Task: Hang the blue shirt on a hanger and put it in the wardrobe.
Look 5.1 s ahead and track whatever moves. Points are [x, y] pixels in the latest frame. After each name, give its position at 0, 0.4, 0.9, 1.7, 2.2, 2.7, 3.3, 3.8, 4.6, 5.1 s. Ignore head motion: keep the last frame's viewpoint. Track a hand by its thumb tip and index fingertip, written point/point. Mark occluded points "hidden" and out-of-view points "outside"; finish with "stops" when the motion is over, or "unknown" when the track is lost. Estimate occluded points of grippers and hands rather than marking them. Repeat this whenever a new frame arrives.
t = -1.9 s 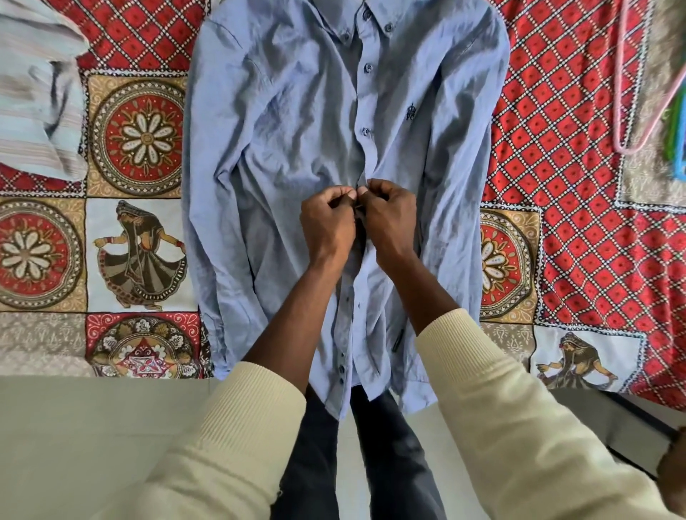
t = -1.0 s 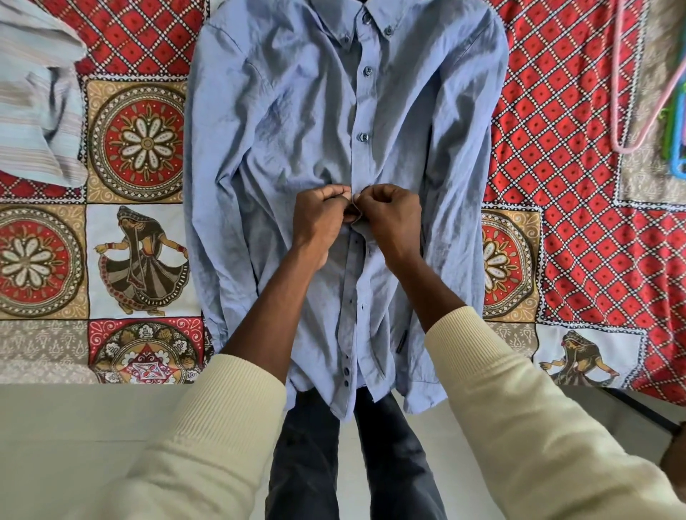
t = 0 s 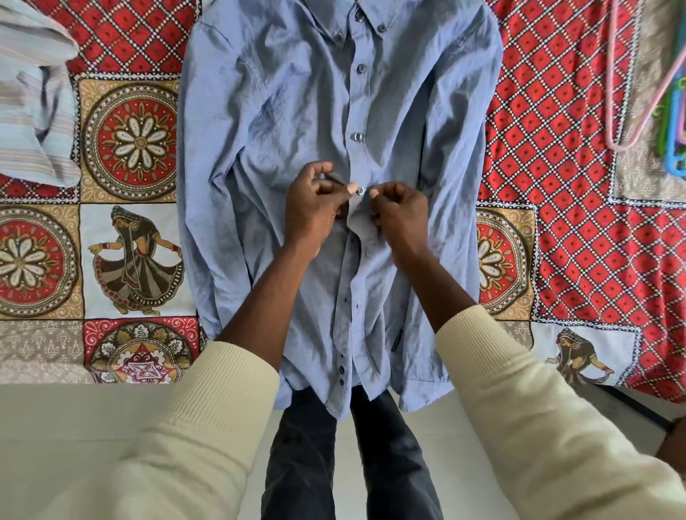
blue button-up shirt: [343, 169] [338, 182] [341, 183] [341, 183] [340, 182] [341, 183] [339, 185] [338, 186] [335, 182] [337, 194]
left hand: [355, 186]/[335, 172] [341, 237]/[342, 245] [346, 252]/[346, 252] [349, 250]/[349, 248] [357, 249]/[363, 249] [356, 249]/[362, 252] [359, 244]/[360, 252] [356, 240]/[346, 261] [327, 258]/[330, 259] [359, 312]/[358, 313]
right hand: [374, 191]/[372, 200] [379, 261]/[381, 249] [393, 247]/[392, 253] [382, 253]/[379, 254] [368, 254]/[363, 254] [375, 257]/[364, 259] [362, 252]/[359, 256] [365, 251]/[365, 255] [351, 303]/[378, 287] [401, 315]/[397, 317]

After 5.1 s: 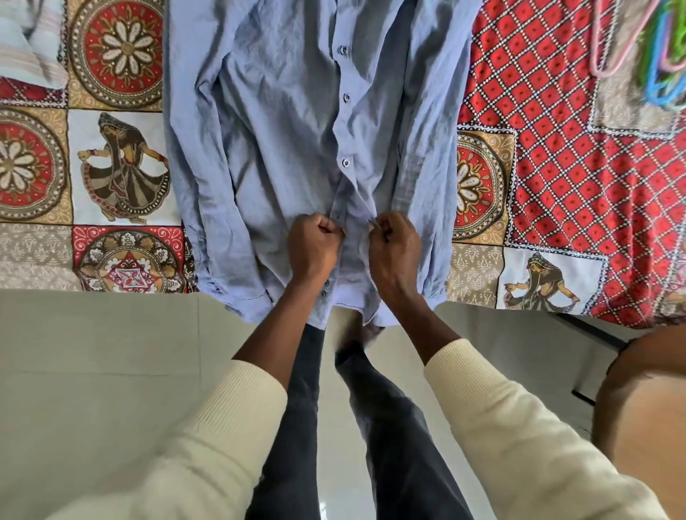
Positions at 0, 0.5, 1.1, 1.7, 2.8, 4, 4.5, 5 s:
blue button-up shirt: [319, 102] [318, 112] [315, 113] [314, 113] [316, 111] [316, 113] [315, 115] [316, 123]
left hand: [340, 230]/[338, 230] [349, 243]/[349, 228] [325, 225]/[326, 227] [332, 226]/[335, 226] [334, 227]/[340, 226] [344, 223]/[341, 231] [318, 222]/[327, 224] [329, 287]/[327, 283]
right hand: [379, 229]/[374, 230] [374, 236]/[367, 228] [354, 228]/[356, 229] [343, 229]/[341, 231] [345, 230]/[341, 237] [355, 229]/[354, 232] [360, 225]/[363, 237] [366, 284]/[359, 279]

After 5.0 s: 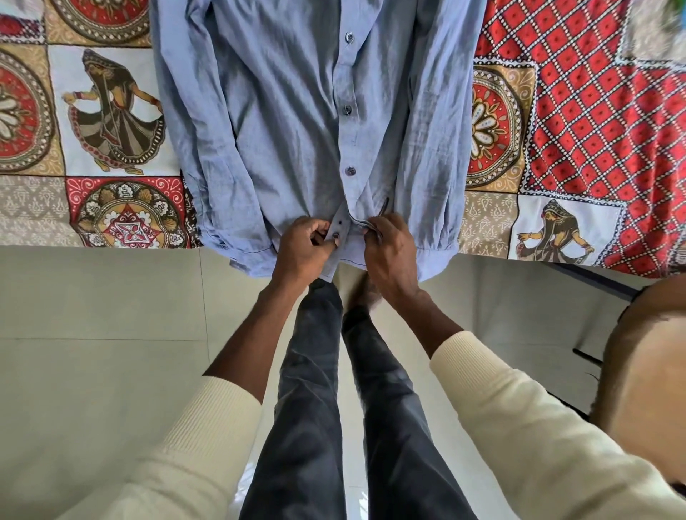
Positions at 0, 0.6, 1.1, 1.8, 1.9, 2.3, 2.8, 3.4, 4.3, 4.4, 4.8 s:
left hand: [336, 238]/[334, 234] [343, 246]/[352, 239] [356, 228]/[358, 224] [352, 226]/[353, 229] [348, 227]/[351, 229] [350, 230]/[351, 231] [356, 229]/[354, 233] [349, 231]/[355, 232] [347, 228]/[353, 228] [346, 224]/[351, 226] [345, 221]/[351, 224]
right hand: [374, 234]/[367, 229] [382, 243]/[383, 252] [376, 237]/[379, 242] [367, 233]/[364, 232] [365, 235]/[361, 235] [361, 228]/[358, 232] [360, 231]/[358, 233] [376, 226]/[371, 222] [366, 230]/[363, 232] [364, 228]/[360, 231] [359, 226]/[352, 227]

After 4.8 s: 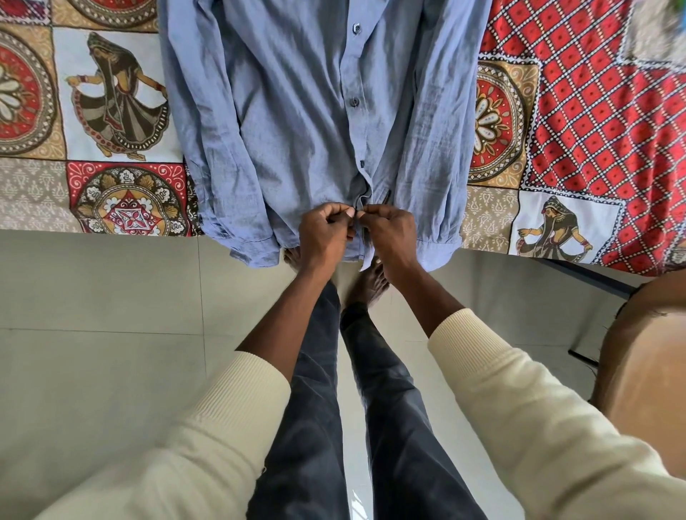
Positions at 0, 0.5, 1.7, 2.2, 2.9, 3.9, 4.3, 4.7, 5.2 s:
blue button-up shirt: [327, 46] [328, 44] [328, 47] [327, 47] [335, 50] [341, 33] [338, 23] outside hidden
left hand: [347, 212]/[354, 215] [354, 211]/[359, 215] [351, 222]/[357, 231] [348, 219]/[358, 229] [312, 143]/[312, 142] outside outside unknown
right hand: [361, 217]/[355, 218] [357, 215]/[360, 228] [369, 221]/[365, 226] [367, 220]/[360, 224] [407, 134]/[391, 129] outside outside outside unknown

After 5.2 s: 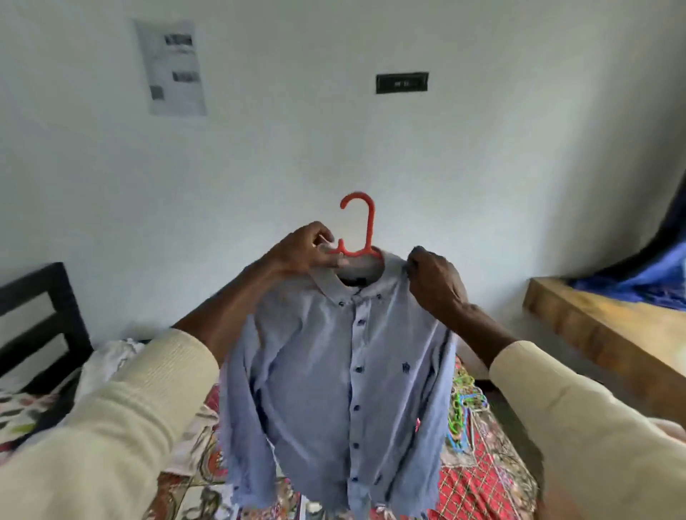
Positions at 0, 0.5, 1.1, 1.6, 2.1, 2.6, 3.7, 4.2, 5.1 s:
blue button-up shirt: [338, 381] [382, 374] outside hidden hidden hidden hidden hidden hidden
red plastic hanger: [359, 251] [414, 183] outside hidden hidden hidden hidden hidden hidden
left hand: [343, 266]/[332, 247] [332, 201]/[338, 196] [523, 274]/[527, 261] unknown
right hand: [413, 267]/[411, 267] [560, 232]/[538, 227] unknown

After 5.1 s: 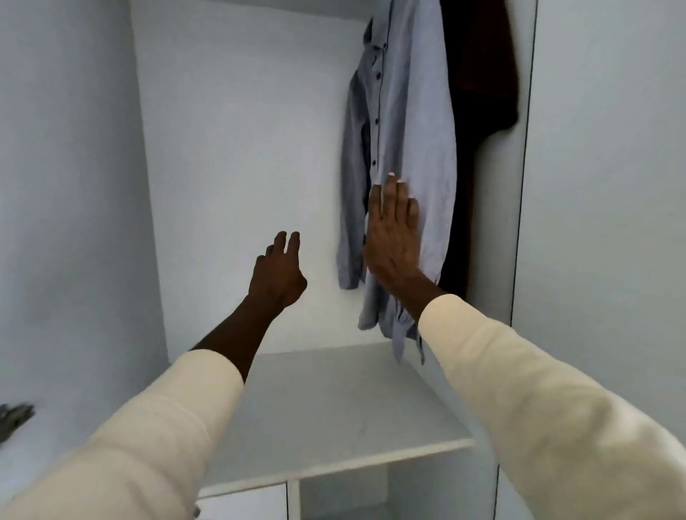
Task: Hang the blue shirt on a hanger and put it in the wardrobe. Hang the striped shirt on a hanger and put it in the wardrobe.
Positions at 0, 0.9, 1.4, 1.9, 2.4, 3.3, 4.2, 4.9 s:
right hand: [376, 229]/[383, 185] outside unknown

